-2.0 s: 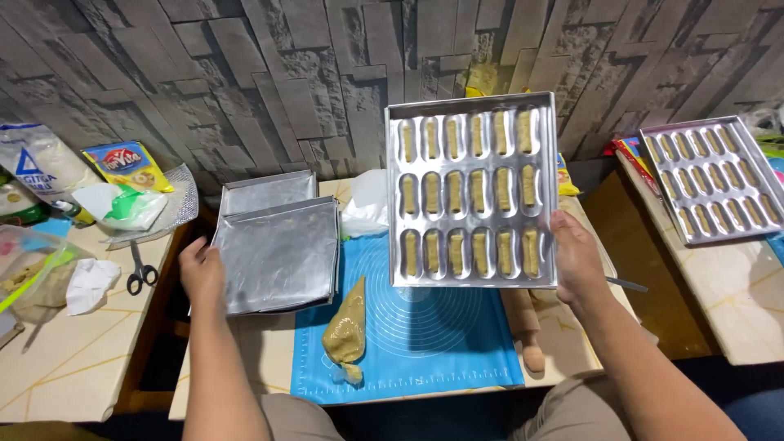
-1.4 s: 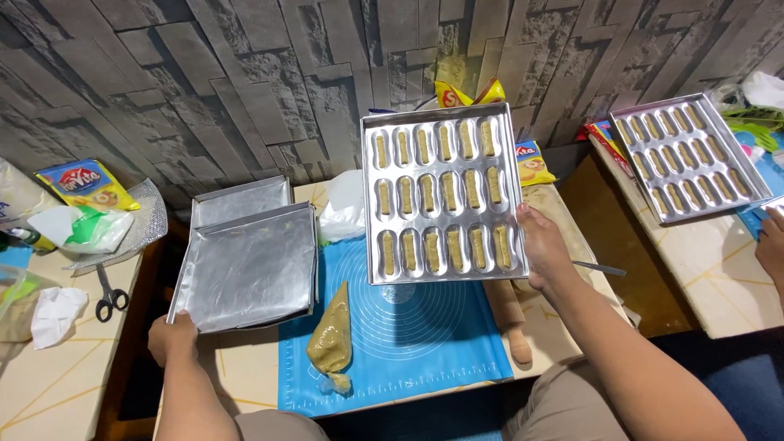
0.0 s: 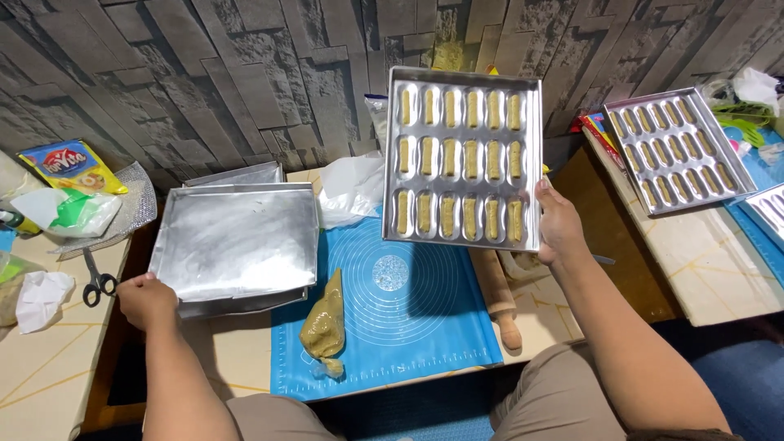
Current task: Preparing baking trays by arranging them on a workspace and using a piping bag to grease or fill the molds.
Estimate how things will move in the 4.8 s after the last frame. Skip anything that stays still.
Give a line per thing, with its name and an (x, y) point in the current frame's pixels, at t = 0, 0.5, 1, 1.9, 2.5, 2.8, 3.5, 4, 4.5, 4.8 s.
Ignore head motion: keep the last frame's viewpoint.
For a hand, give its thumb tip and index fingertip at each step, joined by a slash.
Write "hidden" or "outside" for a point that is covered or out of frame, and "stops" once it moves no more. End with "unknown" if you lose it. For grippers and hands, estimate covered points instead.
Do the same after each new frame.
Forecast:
metal mold tray with piped dough fingers: (463, 159) (500, 133) (493, 139) (394, 216) (258, 232) (250, 251) (249, 244) stops
empty flat aluminium baking tray: (236, 241) (311, 230) (393, 314) (405, 288) stops
left hand: (148, 285)/(150, 280) (214, 242)/(217, 229) (323, 236)/(332, 234) (337, 212)/(340, 224) (180, 224)/(206, 242) (175, 242)/(199, 272) (187, 251)/(186, 257) (244, 235)/(235, 220) (363, 278)/(364, 263) (381, 277)/(380, 261)
right hand: (540, 180)/(525, 183) (584, 182)/(567, 185) (571, 182)/(555, 185) (462, 215)/(448, 223) (465, 213)/(447, 224) (498, 191)/(474, 205) (502, 192)/(477, 201) (531, 183)/(508, 187) (519, 167)/(513, 163) (506, 166)/(495, 163)

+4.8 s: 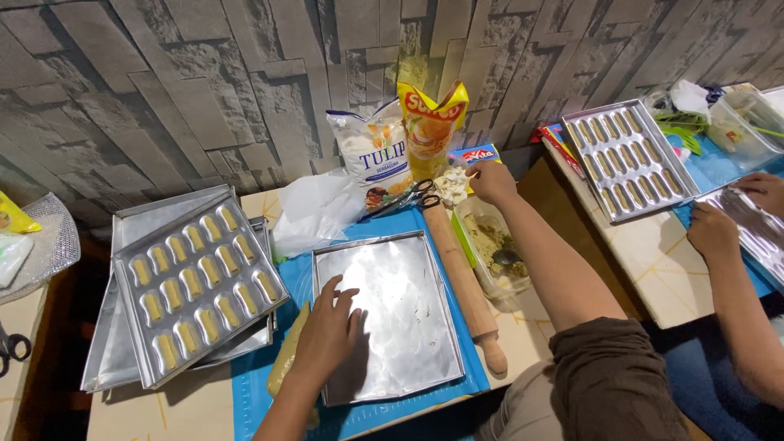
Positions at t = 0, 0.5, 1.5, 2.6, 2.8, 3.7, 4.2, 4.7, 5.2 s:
small white greasing wad: hidden hidden (437, 183) (326, 265) (329, 263) (382, 253) (410, 247) (412, 256) (422, 293)
left hand: (358, 311)/(356, 293) (365, 317)/(363, 301) (359, 321)/(357, 302) (316, 323)/(313, 314) (316, 321)/(313, 312) (318, 321)/(317, 317) (348, 341)/(334, 328) (374, 390)/(373, 375) (374, 388)/(375, 373)
right hand: (477, 180)/(466, 177) (472, 177)/(470, 184) (444, 175)/(436, 178) (333, 272)/(331, 269) (336, 276)/(334, 273) (388, 249)/(389, 251) (412, 249)/(414, 256) (415, 267)/(413, 264) (430, 300)/(423, 300)

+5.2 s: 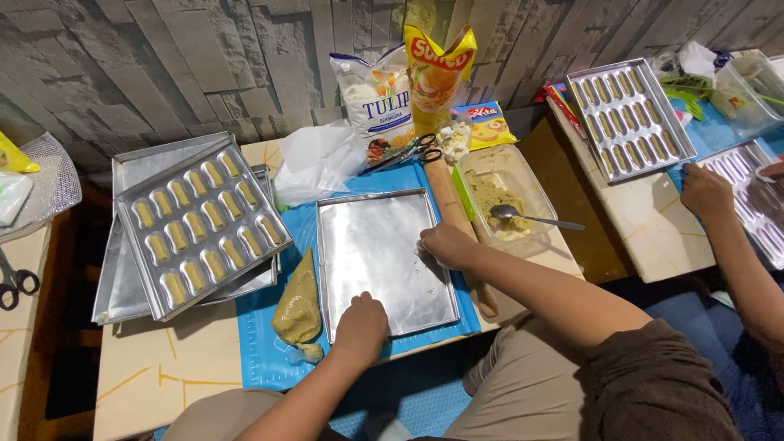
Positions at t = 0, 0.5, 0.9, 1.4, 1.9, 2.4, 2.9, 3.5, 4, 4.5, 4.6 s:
small white greasing wad: (421, 244) (426, 270) (430, 295) (426, 305) (414, 306) (409, 306) (407, 310) (410, 249) (411, 263) (402, 298) (399, 306)
left hand: (373, 330)/(374, 317) (379, 327)/(370, 318) (376, 329)/(370, 318) (372, 330)/(370, 319) (361, 325)/(365, 307) (343, 329)/(340, 291) (335, 323)/(333, 293) (345, 341)/(326, 278) (338, 336)/(325, 275) (331, 331)/(327, 276) (331, 330)/(328, 276)
right hand: (429, 251)/(423, 251) (432, 277)/(438, 282) (435, 301)/(439, 304) (428, 310)/(430, 311) (417, 313)/(416, 306) (422, 316)/(420, 311) (411, 314)/(408, 309) (422, 253)/(407, 245) (415, 269)/(413, 268) (408, 304)/(407, 303) (405, 311)/(407, 310)

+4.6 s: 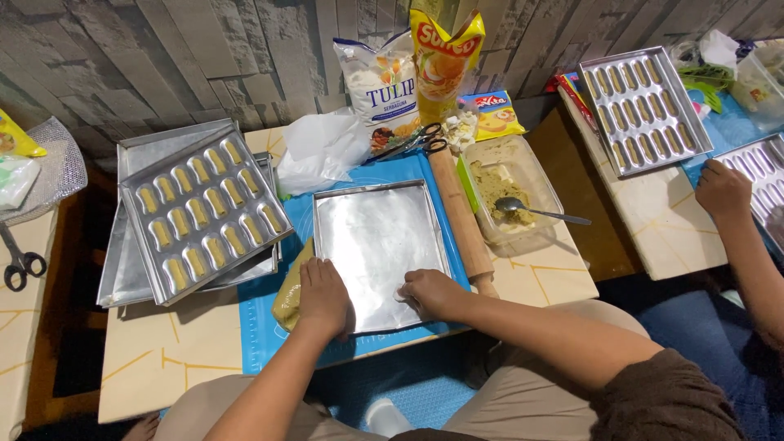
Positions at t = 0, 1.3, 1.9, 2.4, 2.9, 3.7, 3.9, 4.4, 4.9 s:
small white greasing wad: (401, 296) (401, 254) (401, 247) (405, 227) (397, 240) (381, 312) (384, 267) (379, 241) (362, 291)
left hand: (332, 319)/(329, 265) (343, 329)/(332, 270) (345, 330)/(330, 270) (344, 330)/(330, 270) (344, 330)/(330, 267) (338, 316)/(329, 263) (329, 304)/(322, 258) (311, 283)/(316, 269) (312, 281)/(315, 264)
right hand: (406, 301)/(408, 300) (410, 251)/(399, 249) (404, 251)/(403, 242) (407, 229)/(404, 222) (396, 243)/(399, 245) (386, 317)/(385, 315) (388, 274)/(383, 267) (377, 245)/(379, 246) (363, 293)/(367, 296)

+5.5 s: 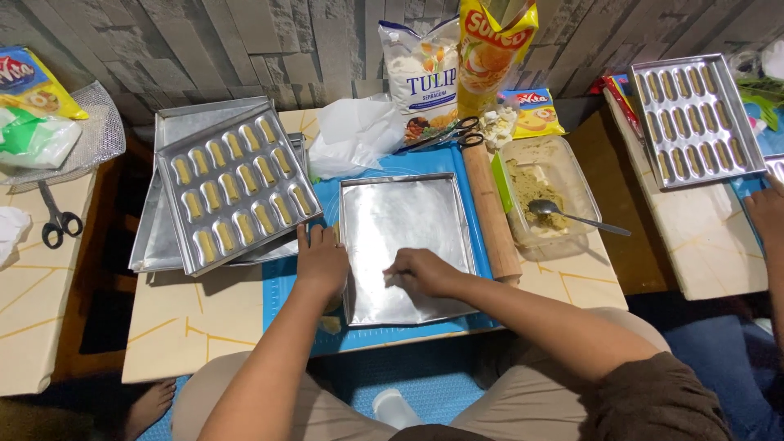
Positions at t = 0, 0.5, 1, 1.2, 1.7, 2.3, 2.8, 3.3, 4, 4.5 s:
small white greasing wad: (390, 277) (383, 249) (378, 309) (391, 315) (374, 226) (353, 278) (360, 314) (382, 317) (357, 277) (396, 314)
left hand: (337, 257)/(338, 251) (340, 253)/(339, 252) (340, 253)/(339, 252) (341, 253)/(340, 251) (340, 248)/(336, 251) (341, 249)/(334, 252) (339, 257)/(335, 254) (342, 274)/(338, 257) (340, 259)/(338, 256) (341, 263)/(340, 255)
right hand: (394, 280)/(389, 275) (383, 253)/(384, 255) (381, 312)/(383, 312) (390, 317)/(387, 317) (376, 229)/(371, 225) (355, 282)/(356, 285) (356, 322)/(358, 321) (387, 321)/(383, 322) (360, 284)/(357, 284) (401, 319)/(401, 319)

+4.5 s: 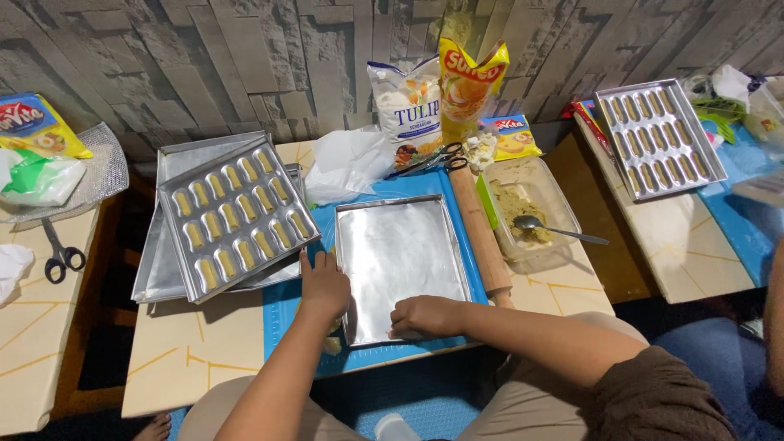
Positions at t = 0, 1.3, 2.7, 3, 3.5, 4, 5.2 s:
small white greasing wad: (394, 331) (448, 226) (408, 208) (381, 210) (340, 218) (341, 237) (352, 238)
left hand: (339, 283)/(337, 276) (404, 349)/(405, 333) (352, 259)/(336, 235) (355, 264)/(340, 234) (343, 268)/(335, 244) (332, 274)/(329, 243) (333, 282)/(332, 242)
right hand: (399, 335)/(399, 335) (454, 227)/(445, 225) (410, 211)/(408, 208) (382, 214)/(382, 213) (341, 223)/(341, 223) (339, 242)/(344, 243) (354, 239)/(352, 239)

